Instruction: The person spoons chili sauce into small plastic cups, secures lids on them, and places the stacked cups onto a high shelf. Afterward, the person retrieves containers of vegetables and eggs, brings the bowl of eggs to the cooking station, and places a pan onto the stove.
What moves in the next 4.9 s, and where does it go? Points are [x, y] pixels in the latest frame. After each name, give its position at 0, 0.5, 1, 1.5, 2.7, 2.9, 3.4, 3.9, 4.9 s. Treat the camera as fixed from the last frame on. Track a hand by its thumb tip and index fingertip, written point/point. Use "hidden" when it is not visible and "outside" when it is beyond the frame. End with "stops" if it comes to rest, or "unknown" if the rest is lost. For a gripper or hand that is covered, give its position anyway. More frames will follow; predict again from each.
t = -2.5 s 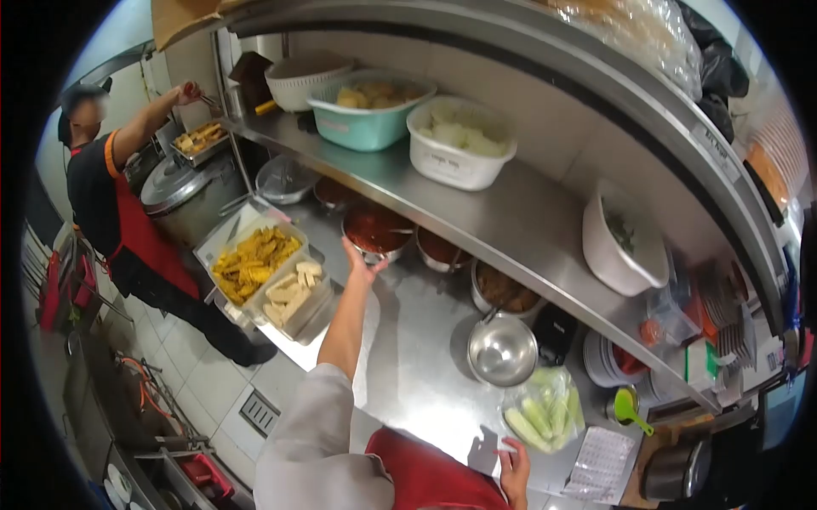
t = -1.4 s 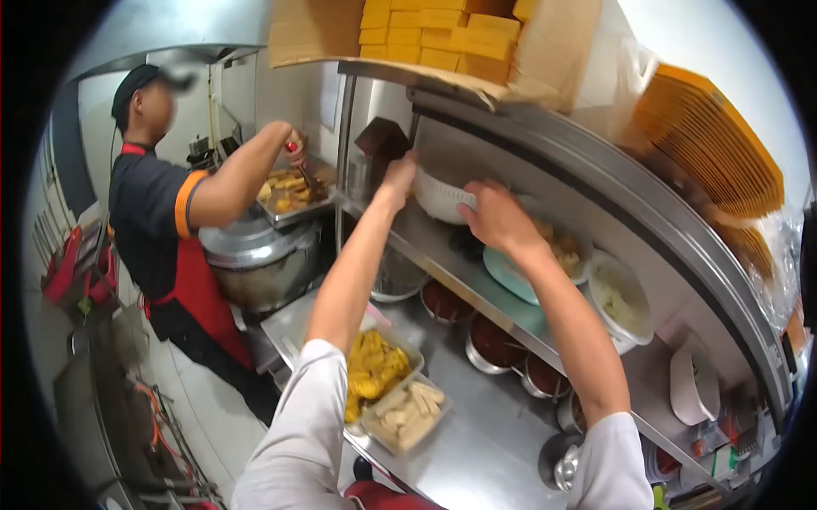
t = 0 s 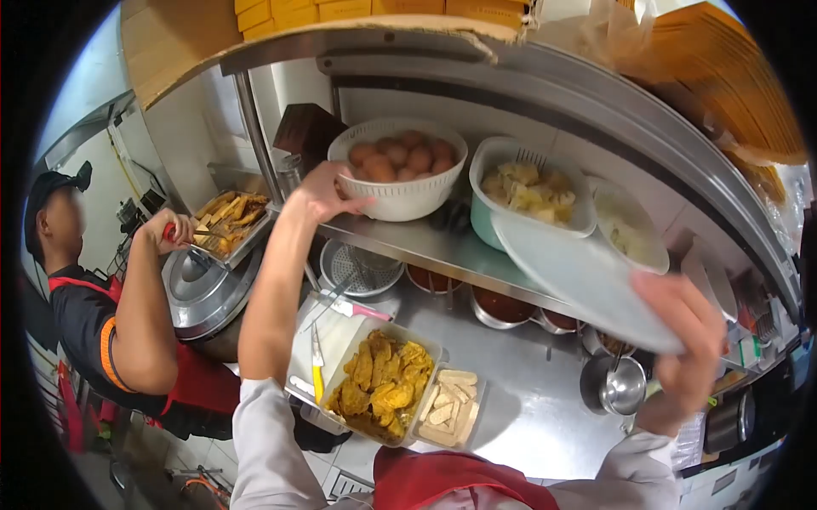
white colander of eggs: [397, 168] [394, 166] [393, 167] [378, 192] outside outside [103, 477] hidden [64, 325]
round white lid: [585, 280] [536, 409] [536, 409] [536, 409] hidden hidden hidden hidden hidden
left hand: [353, 172]/[356, 175] [340, 142]/[371, 159] [338, 149]/[361, 145] [297, 170]/[335, 161] outside unknown
right hand: [651, 336]/[638, 287] [570, 404]/[573, 392] [447, 180]/[451, 179] [460, 186]/[457, 182] outside outside unknown

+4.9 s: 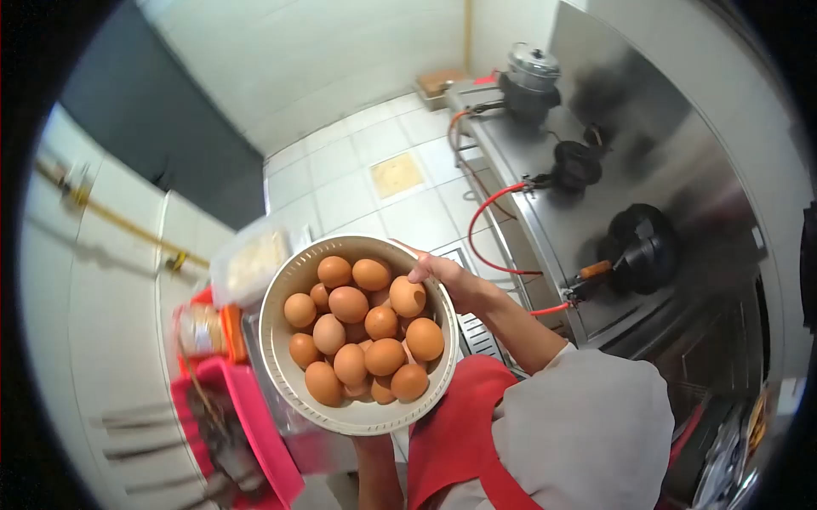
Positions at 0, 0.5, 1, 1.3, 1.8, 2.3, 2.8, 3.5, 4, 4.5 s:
white colander of eggs: [359, 335] [446, 190] [500, 149] [510, 142] [517, 140] stops
left hand: [311, 386]/[332, 349] [393, 148]/[420, 152] [486, 116]/[490, 132] [502, 112]/[505, 123] [507, 115]/[505, 127] [495, 121]/[484, 135] [538, 183]/[534, 194] [593, 187]/[592, 201] [435, 186]/[438, 192] [425, 168]/[428, 172]
right hand: [411, 280]/[368, 254] [495, 178]/[495, 164] [534, 144]/[541, 137] [534, 138]/[543, 137] [539, 139]/[545, 142] [586, 248]/[592, 262] [595, 197]/[582, 196] [547, 281]/[544, 285] [522, 261]/[517, 272] [449, 267]/[437, 268]

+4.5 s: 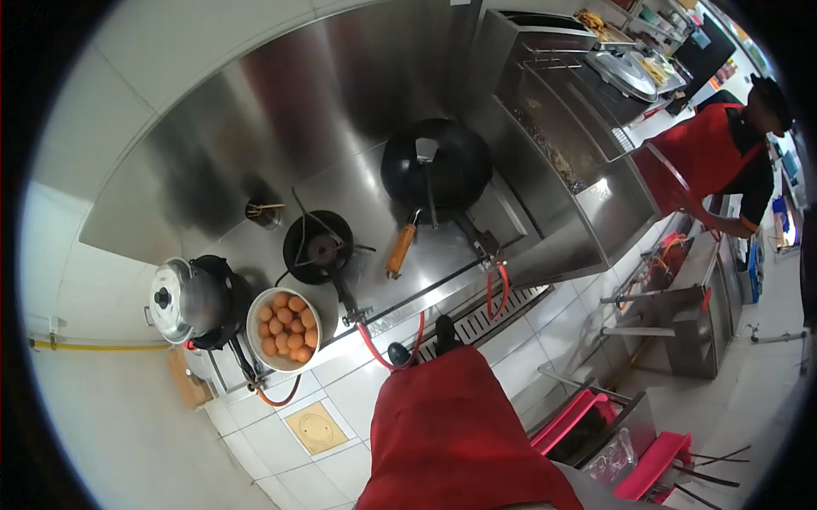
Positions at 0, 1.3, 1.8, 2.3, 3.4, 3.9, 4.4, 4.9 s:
metal spatula: [429, 180] [429, 180] [429, 180] [429, 180] [429, 180] [429, 180] [429, 180] [449, 165]
left hand: [370, 451]/[366, 443] [372, 455]/[368, 433] [393, 431]/[397, 413] [404, 419]/[410, 400] [392, 421]/[399, 405] [385, 416]/[392, 399] [313, 384]/[299, 369] [418, 242]/[407, 240]
right hand: [520, 426]/[514, 432] [496, 414]/[490, 405] [426, 408]/[416, 394] [445, 408]/[432, 394] [508, 383]/[495, 376] [485, 387]/[473, 376] [484, 271]/[481, 272] [470, 196]/[472, 204]

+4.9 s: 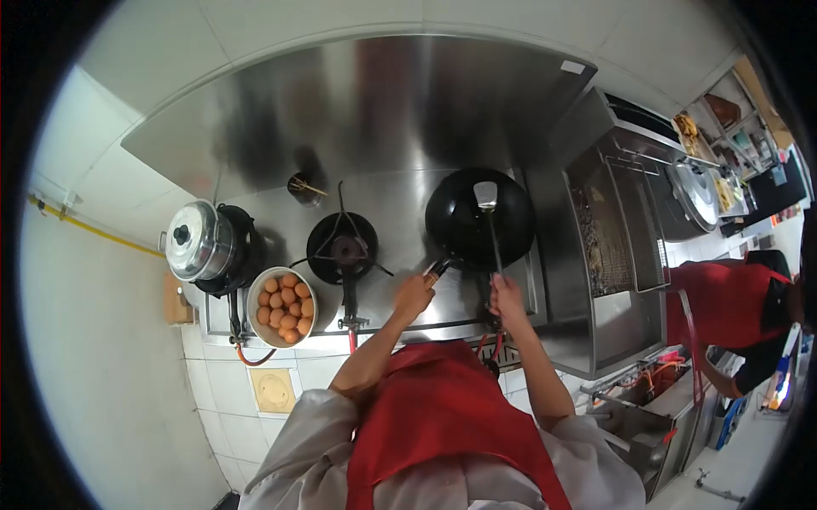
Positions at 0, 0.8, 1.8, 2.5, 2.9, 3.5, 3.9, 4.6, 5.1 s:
black wok with wooden handle: [479, 219] [367, 225] [332, 246] stops
metal spatula: [493, 228] [379, 244] [346, 268] [346, 268] [346, 268] [346, 268] [346, 268] [346, 268] hidden
left hand: [433, 293]/[424, 286] [364, 328]/[351, 325] [336, 337]/[329, 333] [339, 340]/[330, 335] [335, 333]/[331, 328] [332, 340]/[327, 331] [379, 377]/[362, 358] [501, 488]/[502, 476] [528, 468]/[524, 458]
right hand: [496, 275]/[495, 282] [422, 287]/[423, 273] [357, 394]/[372, 391] [309, 426]/[314, 426] [296, 462]/[312, 461] [401, 408]/[407, 406] [436, 439]/[438, 436] [488, 489]/[486, 485] [586, 504]/[586, 493]

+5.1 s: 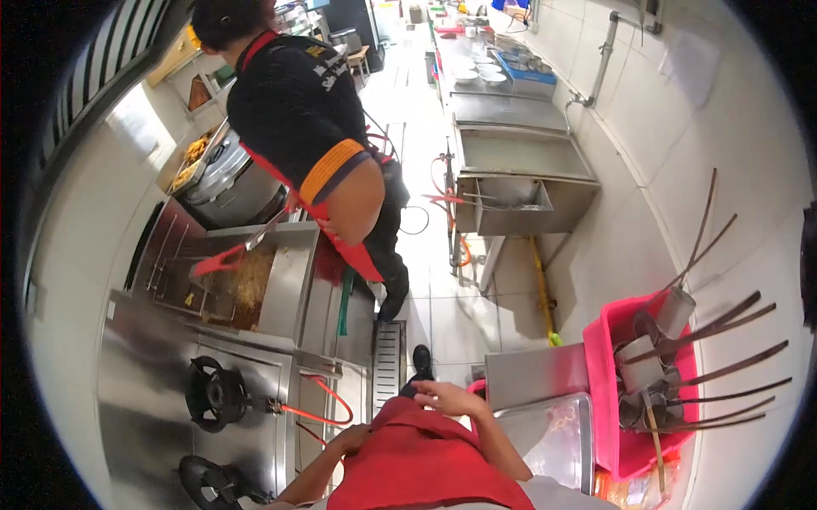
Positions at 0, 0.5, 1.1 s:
red-handled metal strainer: [497, 198] [495, 190] [525, 189]
left hand: [376, 437]/[373, 434] [405, 272]/[406, 277] [467, 207]/[460, 221]
right hand: [417, 398]/[414, 386] [439, 183]/[445, 182] [578, 119]/[570, 118]

